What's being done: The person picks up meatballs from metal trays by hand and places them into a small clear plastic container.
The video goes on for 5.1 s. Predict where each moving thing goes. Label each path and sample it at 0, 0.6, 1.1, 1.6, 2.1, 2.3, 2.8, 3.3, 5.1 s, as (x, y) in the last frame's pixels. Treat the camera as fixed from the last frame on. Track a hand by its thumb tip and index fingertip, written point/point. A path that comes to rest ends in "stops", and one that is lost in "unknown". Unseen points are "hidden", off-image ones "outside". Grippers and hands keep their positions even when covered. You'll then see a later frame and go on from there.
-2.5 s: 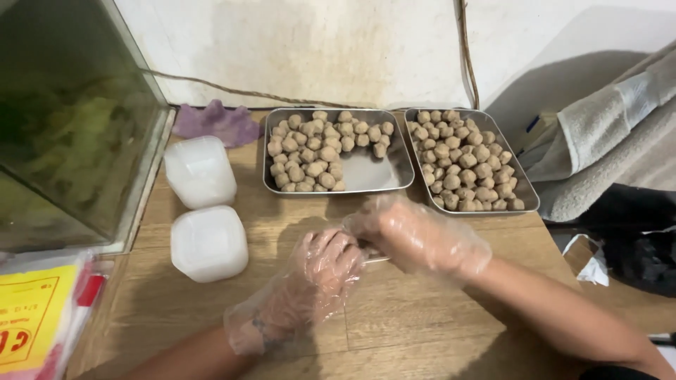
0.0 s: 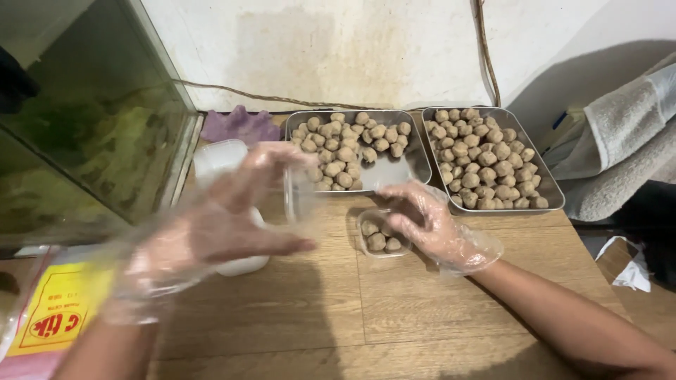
small clear plastic container: (382, 234) (382, 230) (381, 237) (532, 329) hidden hidden hidden hidden hidden
clear plastic lid: (301, 195) (384, 224) (381, 231) (533, 323) hidden hidden hidden hidden hidden
small clear plastic container: hidden hidden hidden hidden (228, 162) (224, 159) (221, 148) (388, 246) (366, 225)
left hand: (310, 248)/(307, 172) (386, 255)/(381, 209) (369, 241)/(366, 216) (366, 256)/(378, 251) (210, 168)/(220, 149) (218, 157)/(195, 208) (206, 168)/(220, 184) (362, 287)/(390, 263) (363, 255)/(371, 242)
right hand: (392, 218)/(379, 192) (399, 262)/(373, 207) (396, 258)/(372, 205) (329, 127)/(329, 120) (322, 167)/(317, 161) (356, 178)/(351, 171) (396, 181)/(385, 172) (360, 175)/(350, 165) (368, 159)/(365, 169)

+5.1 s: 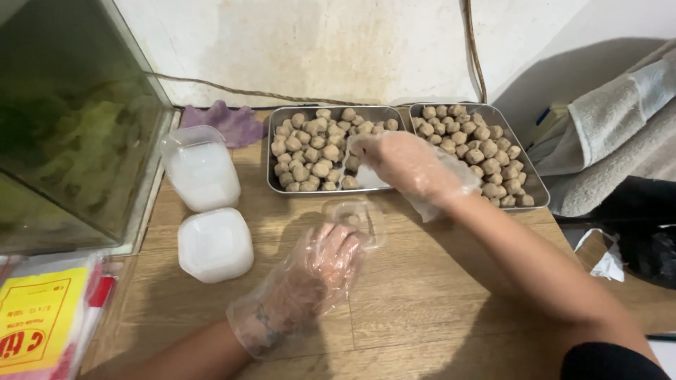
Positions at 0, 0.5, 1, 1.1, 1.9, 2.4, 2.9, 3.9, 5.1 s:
clear plastic lid: hidden hidden hidden hidden hidden hidden hidden (225, 236) (360, 215)
brown meatball: hidden (364, 189) (361, 215) stops
brown meatball: (350, 183) (350, 183) (350, 183) (350, 183) (350, 183) (345, 180) (348, 196) (355, 231) (353, 229)
left hand: (353, 256)/(360, 242) (356, 250)/(355, 238) (358, 249)/(358, 229) (365, 253)/(360, 226) (357, 253)/(346, 240) (364, 257)/(345, 224) (362, 251)/(342, 227) (165, 250)/(207, 221) (332, 212)/(325, 198)
right hand: (356, 156)/(353, 167) (370, 199)/(352, 191) (353, 177)/(355, 203) (355, 147)/(359, 163) (379, 230)/(368, 215) (332, 189)/(340, 179) (357, 240)/(353, 240) (375, 154)/(366, 137) (378, 249)/(353, 197)

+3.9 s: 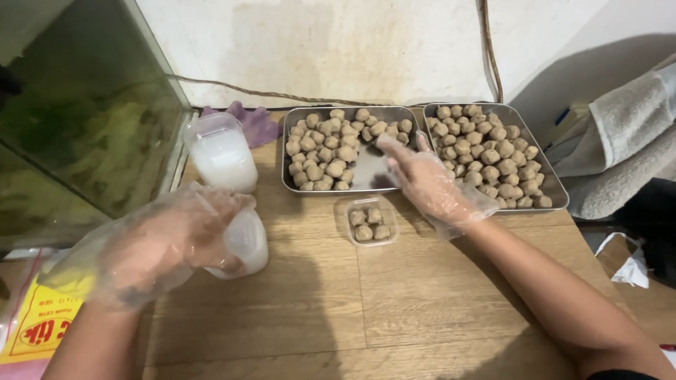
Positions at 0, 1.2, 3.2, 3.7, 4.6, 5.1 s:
clear plastic lid: (235, 239) (368, 218) hidden hidden hidden hidden
small clear plastic container: (213, 137) (213, 137) (203, 137) (206, 141) (363, 230) (366, 235)
left hand: (177, 252)/(217, 224) (341, 215)/(334, 200) (166, 152)/(163, 148) (203, 167)/(205, 184) (339, 267)/(379, 244) (362, 274)/(367, 252)
right hand: (383, 157)/(375, 140) (387, 252)/(361, 200) (345, 164)/(339, 160) (380, 180)/(377, 153) (383, 207)/(373, 206) (353, 157)/(331, 156)

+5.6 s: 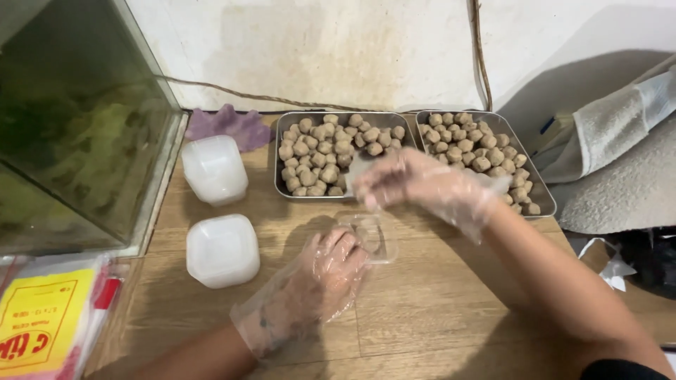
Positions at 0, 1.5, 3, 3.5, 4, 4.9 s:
small clear plastic container: (364, 239) (373, 236) stops
clear plastic lid: hidden hidden hidden (229, 237) (267, 195) (376, 228)
brown meatball: (369, 199) hidden (363, 226) stops
left hand: (368, 268)/(360, 256) (367, 270)/(366, 250) (258, 248)/(283, 209) (228, 178)/(251, 196) (275, 249)/(287, 170) (363, 231)/(355, 211)
right hand: (363, 202)/(349, 196) (381, 247)/(372, 252) (403, 183)/(391, 180) (401, 188)/(386, 184) (398, 195)/(392, 175) (394, 264)/(374, 214)

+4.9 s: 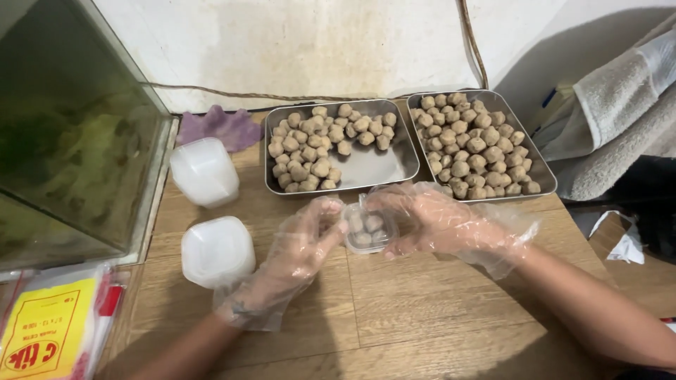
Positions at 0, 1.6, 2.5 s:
small clear plastic container: hidden (188, 168) (359, 225)
left hand: (354, 228)/(345, 208) (179, 183)/(153, 208) (339, 257)/(362, 246)
right hand: (388, 259)/(366, 209) (359, 182)/(351, 169) (397, 158)/(385, 147)

